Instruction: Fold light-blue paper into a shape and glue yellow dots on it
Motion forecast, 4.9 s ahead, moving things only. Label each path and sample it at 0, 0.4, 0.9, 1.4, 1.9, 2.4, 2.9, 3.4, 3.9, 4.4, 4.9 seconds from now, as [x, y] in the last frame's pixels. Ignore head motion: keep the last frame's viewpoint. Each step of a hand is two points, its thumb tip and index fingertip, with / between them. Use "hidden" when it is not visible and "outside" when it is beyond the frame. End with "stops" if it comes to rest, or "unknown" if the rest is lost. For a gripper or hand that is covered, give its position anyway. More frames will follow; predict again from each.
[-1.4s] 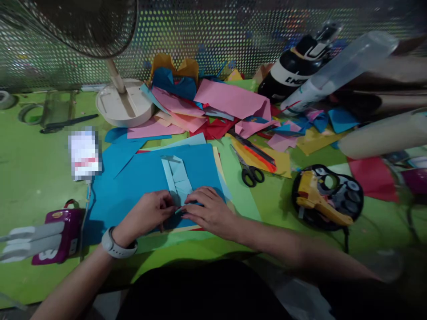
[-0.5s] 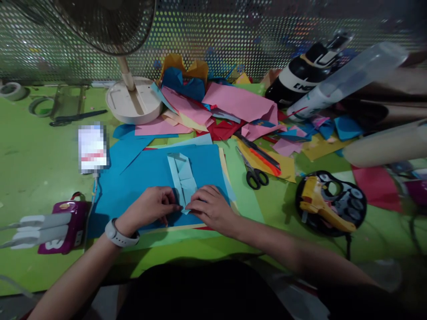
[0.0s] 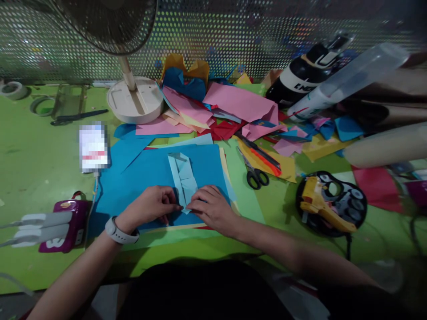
light-blue folded paper: [183, 180] [182, 180] [182, 178] [182, 178] [182, 178] [183, 178] [183, 176] [182, 179] [180, 185] [175, 171] [181, 170]
left hand: [185, 208]/[174, 208] [180, 208]/[174, 208] [180, 196]/[172, 198] [181, 195]/[173, 199] [181, 191]/[172, 198] [179, 191]/[171, 193] [174, 190]/[171, 189] [181, 191]/[172, 191] [182, 194]/[173, 192] [161, 197]/[171, 193] [146, 197]/[155, 182]
right hand: [187, 209]/[187, 210] [185, 207]/[187, 208] [184, 203]/[189, 204] [185, 201]/[191, 203] [185, 201]/[191, 203] [183, 229]/[180, 210] [185, 243]/[179, 206] [194, 239]/[188, 202] [198, 193]/[192, 180] [167, 151]/[163, 147] [220, 178]/[211, 175]

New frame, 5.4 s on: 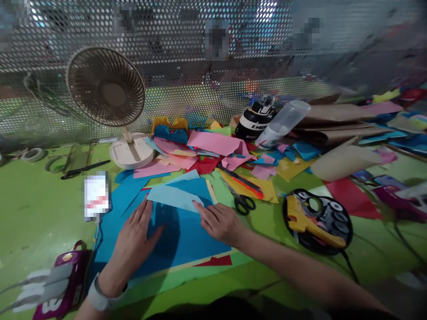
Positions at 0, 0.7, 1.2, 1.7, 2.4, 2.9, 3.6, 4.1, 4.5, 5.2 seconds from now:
light-blue folded paper: [175, 198] [183, 236] [187, 237] [186, 233] [187, 231] stops
left hand: [162, 224]/[154, 201] [162, 238]/[172, 226] [170, 230]/[182, 228] [180, 242]/[182, 236] [176, 243]/[183, 236] [177, 240]/[183, 234] [174, 240]/[187, 230] stops
right hand: [201, 215]/[192, 200] [195, 237]/[189, 211] [199, 230]/[185, 226] [196, 227]/[190, 227] [192, 224]/[191, 223] [189, 219]/[192, 221] [190, 218]/[192, 220] [190, 217]/[193, 220] stops

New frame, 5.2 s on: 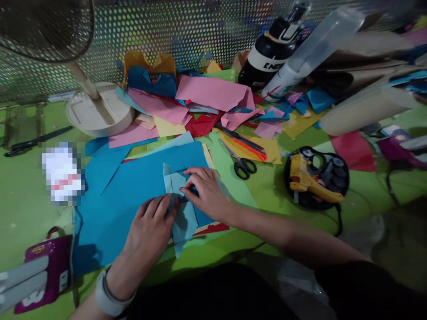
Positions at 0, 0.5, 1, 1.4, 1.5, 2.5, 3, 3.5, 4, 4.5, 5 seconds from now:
left hand: [166, 215]/[178, 201] [166, 215]/[178, 200] [164, 214]/[179, 199] [165, 214]/[179, 198] [165, 214]/[179, 198] [163, 213]/[179, 198] [165, 213]/[178, 197] [166, 213]/[178, 198] [166, 214]/[176, 199] [171, 219]/[173, 212] [169, 218]/[172, 213]
right hand: [182, 188]/[186, 189] [187, 183]/[181, 182] [185, 187]/[188, 180] [186, 189]/[187, 179] [186, 189]/[188, 179] [176, 182]/[187, 179] [186, 207]/[190, 195] [186, 206]/[191, 195] [188, 209]/[191, 195] [190, 211]/[190, 196] [189, 212]/[191, 200]

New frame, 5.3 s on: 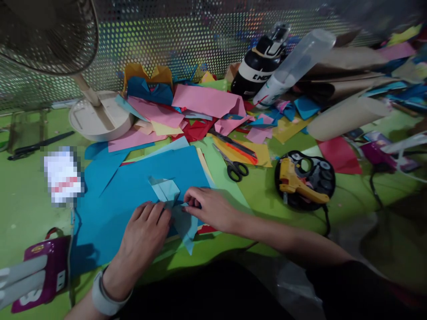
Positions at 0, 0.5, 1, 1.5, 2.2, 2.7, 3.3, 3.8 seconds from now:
light-blue folded paper: [177, 210] [176, 202] [176, 202] [177, 202] [176, 197] stops
left hand: [165, 218]/[169, 213] [166, 221]/[174, 208] [169, 219]/[175, 206] [168, 218]/[175, 204] [173, 219]/[179, 200] [177, 219]/[178, 202] [182, 220]/[180, 199] [180, 220]/[178, 201]
right hand: [184, 208]/[186, 204] [186, 200]/[184, 203] [184, 198]/[183, 198] [189, 208]/[184, 208] [189, 208]/[185, 205] [188, 225]/[182, 200] [190, 199]/[188, 198] [191, 214]/[183, 195]

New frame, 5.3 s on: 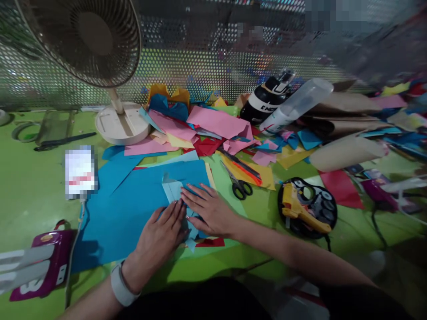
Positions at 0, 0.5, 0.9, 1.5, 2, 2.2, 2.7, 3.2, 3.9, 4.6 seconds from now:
light-blue folded paper: [179, 197] [180, 197] [182, 202] [178, 200] [180, 200] [175, 199] [174, 190] [175, 185] [174, 188] [201, 192]
left hand: [185, 229]/[187, 211] [186, 229]/[188, 211] [188, 230]/[188, 211] [188, 232]/[188, 210] [183, 230]/[186, 209] [161, 207]/[161, 185] [150, 201]/[147, 184] [145, 195]/[144, 178] [147, 221]/[165, 228] [158, 214]/[171, 205]
right hand: [189, 219]/[181, 197] [183, 218]/[179, 195] [176, 187]/[173, 177] [167, 183]/[167, 181] [165, 180]/[171, 179] [177, 169]/[183, 174] [198, 175]/[201, 173] [203, 177]/[206, 174] [207, 176]/[210, 159] [200, 198]/[191, 197]

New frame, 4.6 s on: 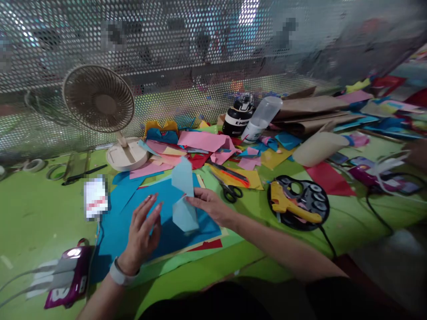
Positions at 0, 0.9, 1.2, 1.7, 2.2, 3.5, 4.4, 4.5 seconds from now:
light-blue folded paper: [184, 196] [175, 199] [170, 201] [168, 201] [167, 191] [165, 200] stops
yellow paper sheet: [243, 178] [243, 178] [243, 178] [243, 178] [243, 178] [225, 160] [205, 222] [205, 219]
left hand: [158, 220]/[163, 207] [150, 209]/[150, 212] [152, 209]/[153, 210] [152, 210]/[149, 209] [146, 205]/[144, 196] [189, 257]/[193, 222] [209, 253]/[226, 221] [200, 237]/[215, 220]
right hand: [186, 201]/[182, 203] [190, 192]/[190, 175] [187, 201]/[182, 194] [185, 202]/[183, 196] [192, 185]/[192, 177] [229, 156]/[229, 154] [189, 201]/[185, 197] [189, 202]/[188, 200]

